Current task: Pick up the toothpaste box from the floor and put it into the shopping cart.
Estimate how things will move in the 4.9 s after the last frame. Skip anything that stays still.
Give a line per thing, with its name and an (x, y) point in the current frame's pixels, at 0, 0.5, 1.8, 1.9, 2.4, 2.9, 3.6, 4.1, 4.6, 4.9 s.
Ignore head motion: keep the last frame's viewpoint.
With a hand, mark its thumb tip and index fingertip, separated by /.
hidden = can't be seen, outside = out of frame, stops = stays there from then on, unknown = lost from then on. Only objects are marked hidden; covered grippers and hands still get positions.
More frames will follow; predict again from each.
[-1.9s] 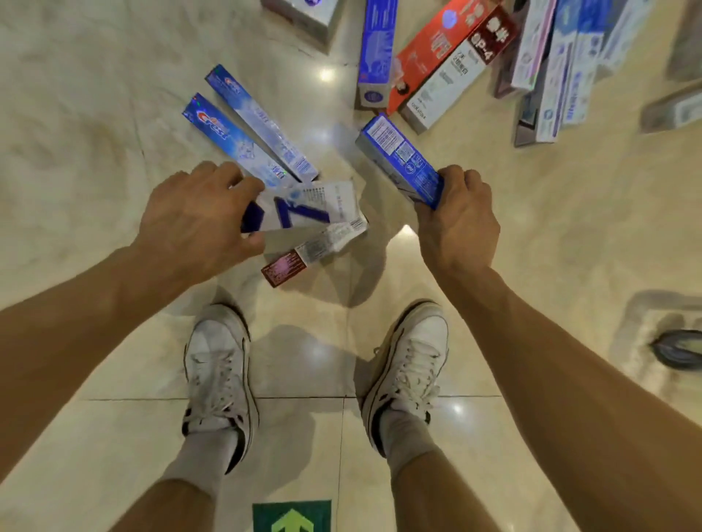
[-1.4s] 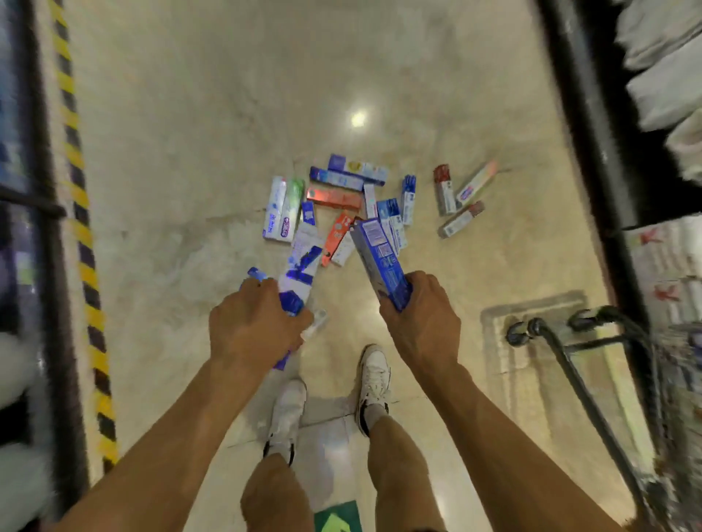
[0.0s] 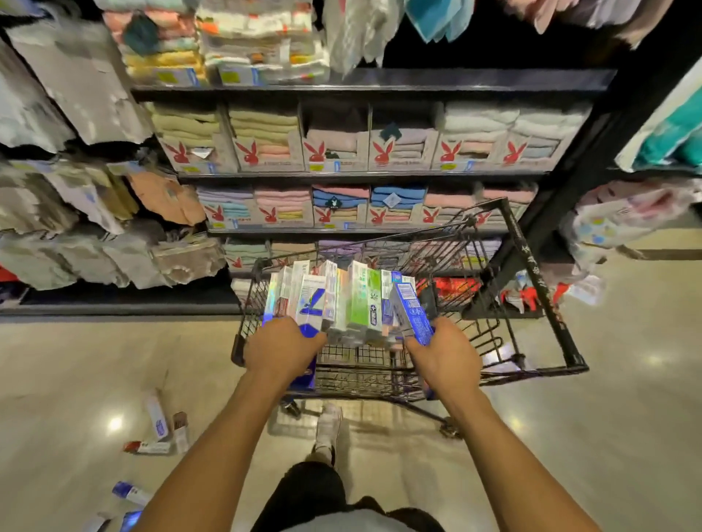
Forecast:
white toothpaste box with blue 7: (310, 318) (336, 278) (345, 293) stops
dark blue toothpaste box with barcode: (412, 316) (418, 277) (401, 297) stops
left hand: (326, 328)/(298, 340) (346, 274)/(324, 281) (370, 215)/(361, 211) (364, 207)/(354, 201) (162, 326)/(125, 331) outside outside outside outside outside
right hand: (406, 335)/(427, 337) (409, 279)/(424, 285) (420, 219)/(430, 215) (412, 206)/(421, 200) (203, 258)/(209, 232) outside outside outside outside outside

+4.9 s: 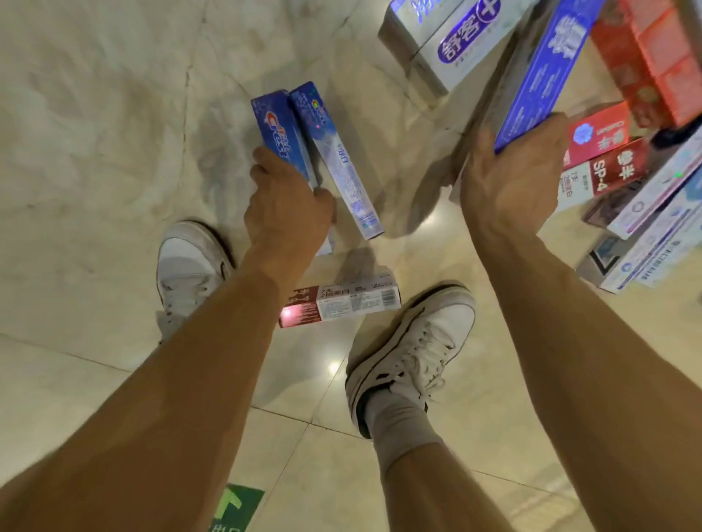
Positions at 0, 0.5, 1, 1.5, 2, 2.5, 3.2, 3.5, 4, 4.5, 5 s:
blue Crest toothpaste box: (290, 159) hidden hidden hidden hidden hidden hidden outside outside hidden hidden
long violet-blue toothpaste box: (534, 88) hidden hidden hidden hidden hidden hidden outside outside hidden hidden

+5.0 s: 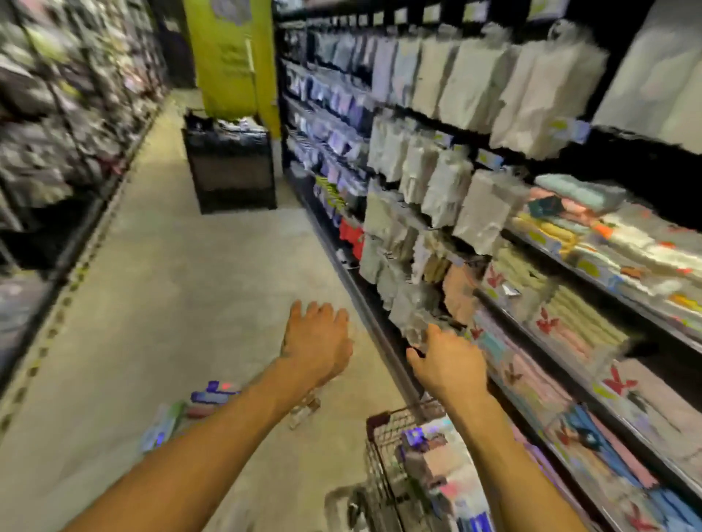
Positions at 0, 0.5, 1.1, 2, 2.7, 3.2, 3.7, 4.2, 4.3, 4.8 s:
blue Crest toothpaste box: (128, 493) (128, 493) (128, 493) (128, 493) (126, 480) (97, 400) (74, 299) (178, 272) (208, 287) (374, 411)
maroon and white SP-4 toothpaste box: (201, 447) (201, 447) (201, 447) (201, 447) (196, 439) (157, 383) (151, 291) (235, 293) (259, 311) (441, 495)
left hand: (350, 338)/(338, 318) (12, 381)/(4, 359) (46, 394)/(36, 389) (143, 484)/(125, 498) (133, 489)/(119, 484) (108, 410)/(89, 405) (88, 309)/(64, 299) (178, 289)/(171, 267) (206, 305)/(204, 280) (374, 443)/(371, 402)
right hand: (407, 347)/(427, 342) (135, 347)/(159, 331) (122, 354)/(143, 343) (191, 449)/(210, 441) (188, 445)/(202, 434) (147, 397)/(161, 378) (134, 304)/(159, 288) (214, 299)/(248, 295) (238, 315)/(272, 315) (407, 481)/(462, 522)

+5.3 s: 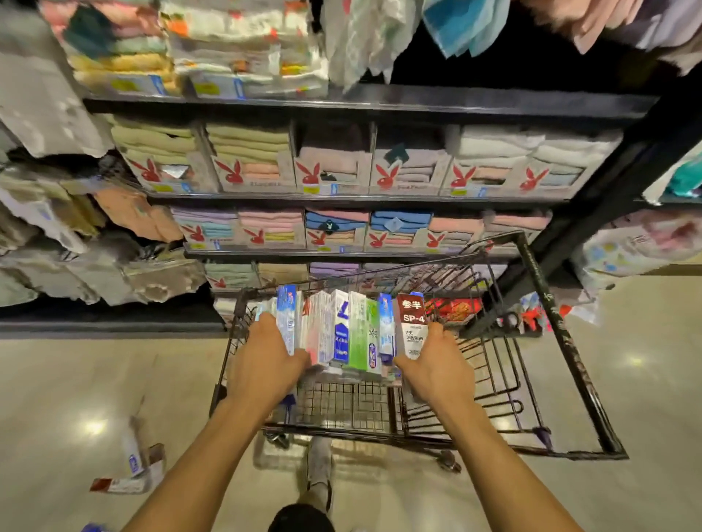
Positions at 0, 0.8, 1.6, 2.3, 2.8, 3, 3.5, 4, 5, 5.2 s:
blue Crest toothpaste box: (286, 335) (308, 308) hidden hidden hidden hidden hidden hidden hidden hidden
maroon and white SP-4 toothpaste box: (412, 335) (374, 315) stops
left hand: (302, 349)/(277, 331) (315, 320)/(303, 312) (341, 260)/(327, 248) outside outside outside outside outside outside outside
right hand: (393, 351)/(426, 332) (364, 323)/(378, 317) (387, 243)/(401, 234) (86, 386)/(98, 337) outside outside outside outside outside outside

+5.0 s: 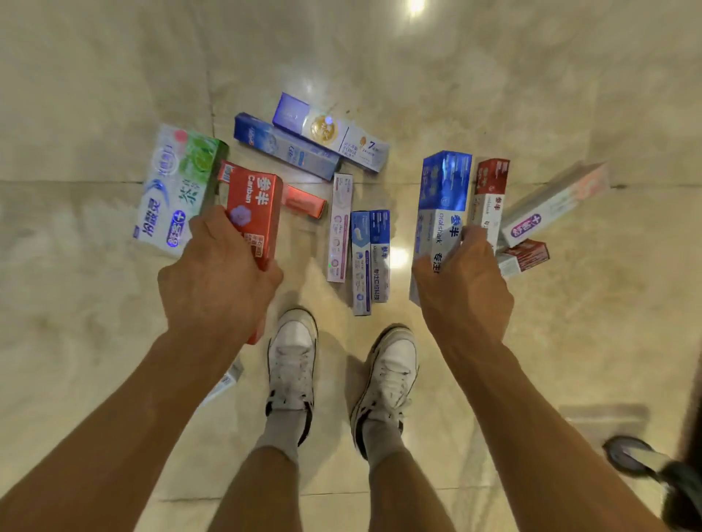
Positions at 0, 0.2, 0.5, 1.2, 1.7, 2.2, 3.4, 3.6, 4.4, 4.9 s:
orange-red Canban toothpaste box: (252, 236) (255, 194) hidden hidden hidden hidden outside outside stops
blue and white Canban toothpaste box: (441, 223) (615, 210) hidden hidden hidden hidden outside outside stops
left hand: (268, 258)/(216, 224) (280, 250)/(136, 153) unknown
right hand: (426, 252)/(456, 241) (591, 304)/(675, 252) unknown

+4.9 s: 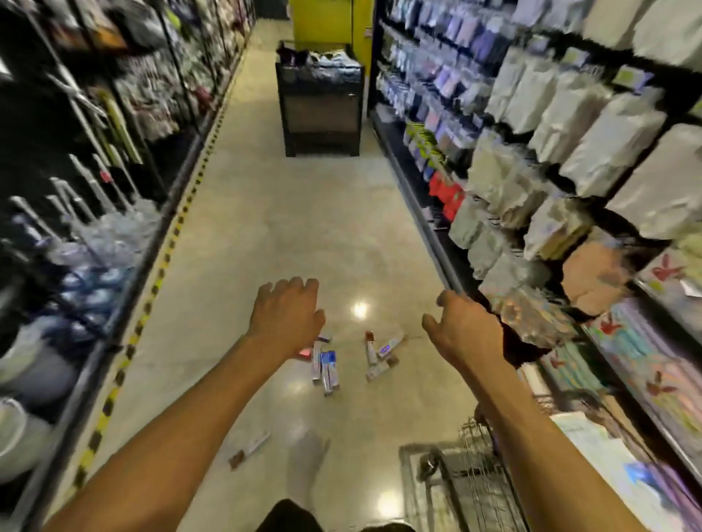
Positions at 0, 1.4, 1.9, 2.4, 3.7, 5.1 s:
long red toothpaste box: (304, 353) (304, 353) (290, 350) (295, 351) (408, 227) (669, 485)
blue and white Canban toothpaste box: (332, 370) (332, 370) (332, 370) (333, 362) (439, 250) outside
left hand: (322, 309)/(312, 290) (295, 336)/(295, 328) (288, 355)/(292, 345) (294, 354)/(292, 348) (405, 224)/(402, 213) outside/(675, 474)
right hand: (423, 312)/(440, 305) (327, 338)/(334, 333) (325, 367)/(336, 362) (329, 361)/(335, 360) (431, 239)/(450, 248) outside

